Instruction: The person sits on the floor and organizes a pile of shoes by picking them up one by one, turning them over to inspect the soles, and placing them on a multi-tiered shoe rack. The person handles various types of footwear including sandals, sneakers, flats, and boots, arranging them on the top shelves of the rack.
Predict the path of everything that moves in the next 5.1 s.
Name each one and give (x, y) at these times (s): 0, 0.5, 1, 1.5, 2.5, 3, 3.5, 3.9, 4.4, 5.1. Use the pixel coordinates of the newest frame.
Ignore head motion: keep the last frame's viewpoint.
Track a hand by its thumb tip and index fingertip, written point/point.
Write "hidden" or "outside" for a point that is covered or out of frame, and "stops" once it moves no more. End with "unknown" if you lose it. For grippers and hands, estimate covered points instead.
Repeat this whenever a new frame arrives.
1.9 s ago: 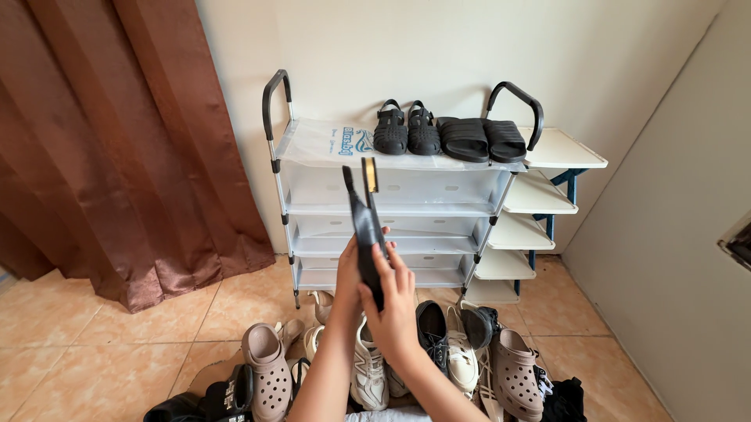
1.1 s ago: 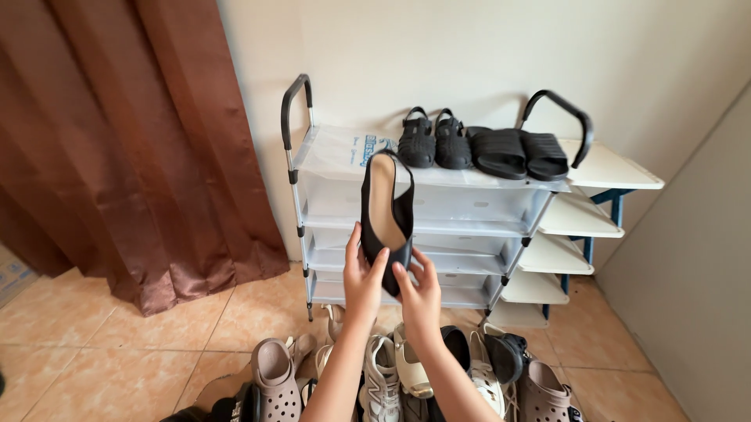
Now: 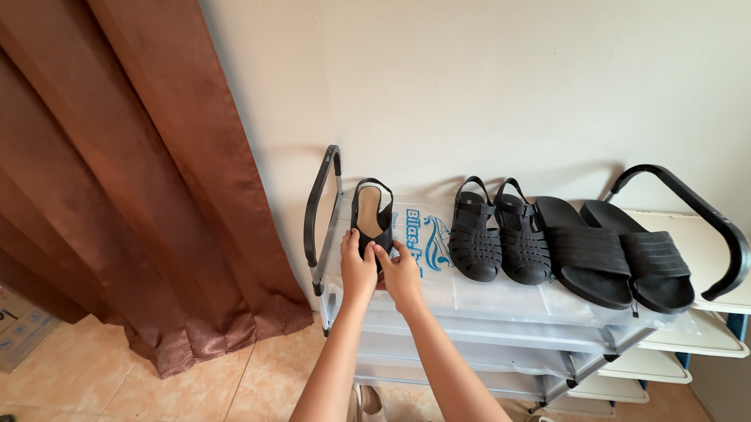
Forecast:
left hand: (370, 241)/(354, 227) (369, 245)/(355, 226) (440, 411)/(437, 377) outside outside outside outside outside outside outside
right hand: (375, 246)/(391, 241) (379, 265)/(381, 249) (471, 407)/(485, 390) outside outside outside outside outside outside outside

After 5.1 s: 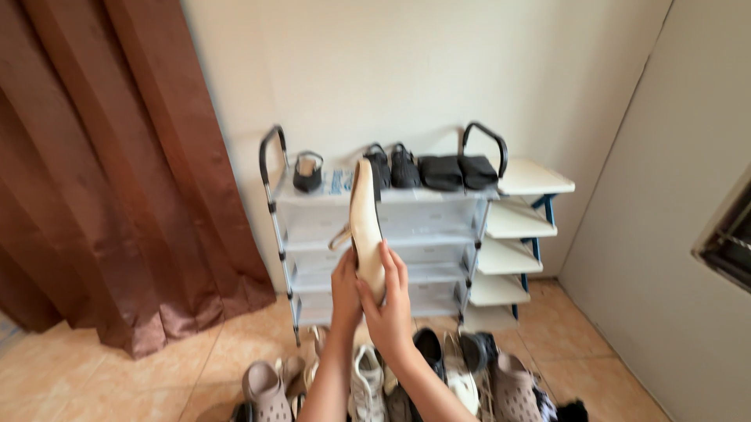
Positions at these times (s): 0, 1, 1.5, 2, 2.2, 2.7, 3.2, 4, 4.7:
cream mule with strap: (365, 229) (360, 194) (367, 262) (394, 348) (388, 345) stops
beige slingback block heel: (319, 341) (319, 341) (319, 341) (319, 341) (319, 341) (319, 341) (325, 343) (346, 350) (388, 302)
left hand: (353, 255)/(366, 246) (353, 227)/(331, 211) (359, 279)/(346, 272) (385, 363)/(378, 360) (375, 374)/(369, 369) (332, 362)/(324, 352) (331, 364)/(329, 343) (367, 377)/(350, 346) (385, 317)/(374, 305)
right hand: (360, 282)/(383, 242) (378, 239)/(387, 214) (383, 307)/(381, 296) (405, 366)/(414, 359) (397, 358)/(405, 346) (341, 376)/(342, 363) (347, 403)/(343, 389) (362, 348)/(350, 357) (403, 313)/(395, 303)

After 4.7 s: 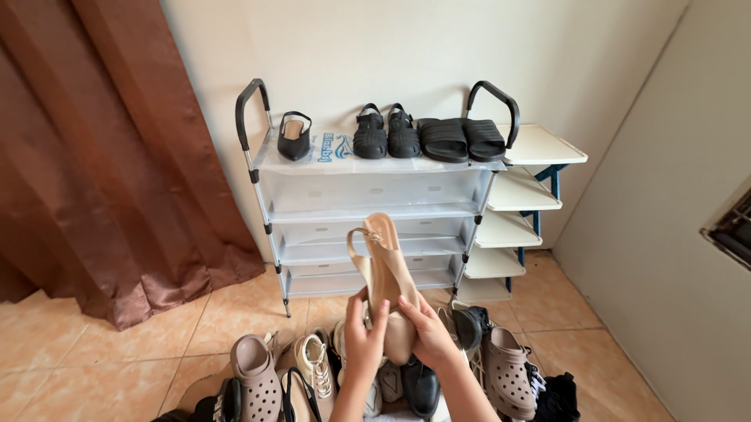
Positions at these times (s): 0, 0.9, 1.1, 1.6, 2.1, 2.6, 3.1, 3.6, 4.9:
beige slingback block heel: (387, 285) (256, 318) (224, 338) (295, 309) (435, 294) (523, 307) (475, 334) (474, 354) (494, 343)
left hand: (385, 303)/(372, 289) (241, 337)/(250, 323) (213, 354)/(227, 341) (270, 328)/(278, 319) (422, 303)/(418, 289) (513, 305)/(511, 295) (465, 334)/(455, 326) (439, 337)/(436, 332) (298, 415)/(284, 421)
right hand: (404, 298)/(395, 285) (268, 334)/(271, 301) (234, 362)/(237, 321) (316, 326)/(314, 307) (456, 312)/(450, 298) (546, 327)/(539, 312) (496, 342)/(492, 334) (483, 343)/(485, 335) (314, 412)/(318, 408)

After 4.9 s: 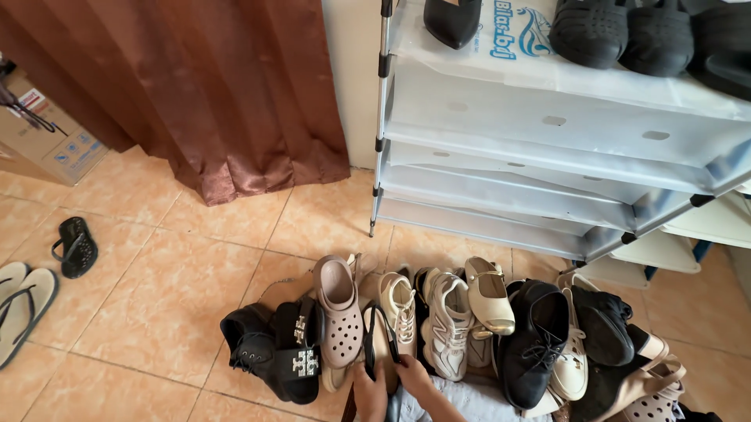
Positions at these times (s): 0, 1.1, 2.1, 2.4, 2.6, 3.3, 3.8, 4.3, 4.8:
black pointed slingback flat: (452, 18) (452, 18) (452, 18) (452, 18) (452, 18) (452, 18) outside (471, 17) (491, 19)
black pointed slingback flat: (380, 349) hidden hidden hidden hidden outside outside outside outside
left hand: (378, 360)/(361, 358) (621, 299)/(618, 259) outside (726, 341)/(696, 276) (619, 279)/(605, 246) (617, 207)/(555, 151) (511, 36)/(492, 2) (491, 63)/(484, 31) (503, 69)/(503, 35)
right hand: (394, 361)/(396, 354) (717, 368)/(744, 290) outside outside outside (622, 200)/(611, 166) (574, 21)/(578, 25) (557, 45)/(572, 46) (557, 43)/(571, 42)

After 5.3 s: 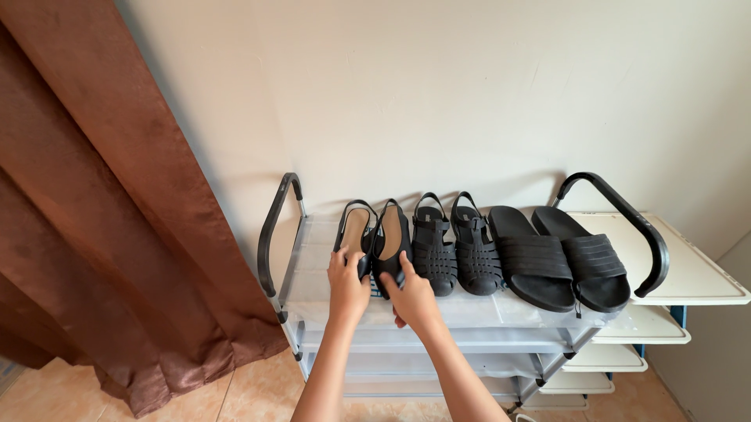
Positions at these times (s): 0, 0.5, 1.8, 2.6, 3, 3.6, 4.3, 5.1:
left hand: (364, 279)/(364, 256) (362, 275)/(360, 252) outside outside outside outside outside outside
right hand: (383, 278)/(405, 254) (385, 278)/(406, 255) outside outside outside outside outside outside

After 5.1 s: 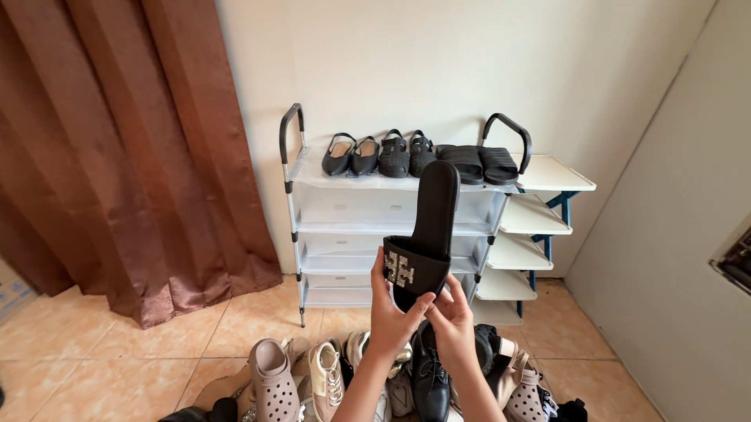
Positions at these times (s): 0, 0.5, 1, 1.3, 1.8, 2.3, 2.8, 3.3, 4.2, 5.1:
black slide with silver emblem: (424, 238) (414, 238) (429, 245) (425, 248) (382, 224) (313, 160) (311, 161) (308, 172) (348, 159) (345, 154)
left hand: (433, 295)/(380, 247) (436, 297)/(383, 249) (432, 293)/(384, 260) (429, 295)/(381, 263) (357, 275)/(363, 276) (308, 178)/(314, 186) (308, 176)/(311, 184) (303, 187)/(297, 194) (338, 177)/(345, 181) (339, 174)/(346, 180)
right hand: (425, 299)/(436, 268) (417, 309)/(425, 277) (410, 309)/(413, 287) (409, 308)/(410, 287) (384, 264)/(388, 253) (327, 176)/(330, 180) (353, 170)/(350, 174) (364, 170)/(357, 175) stops

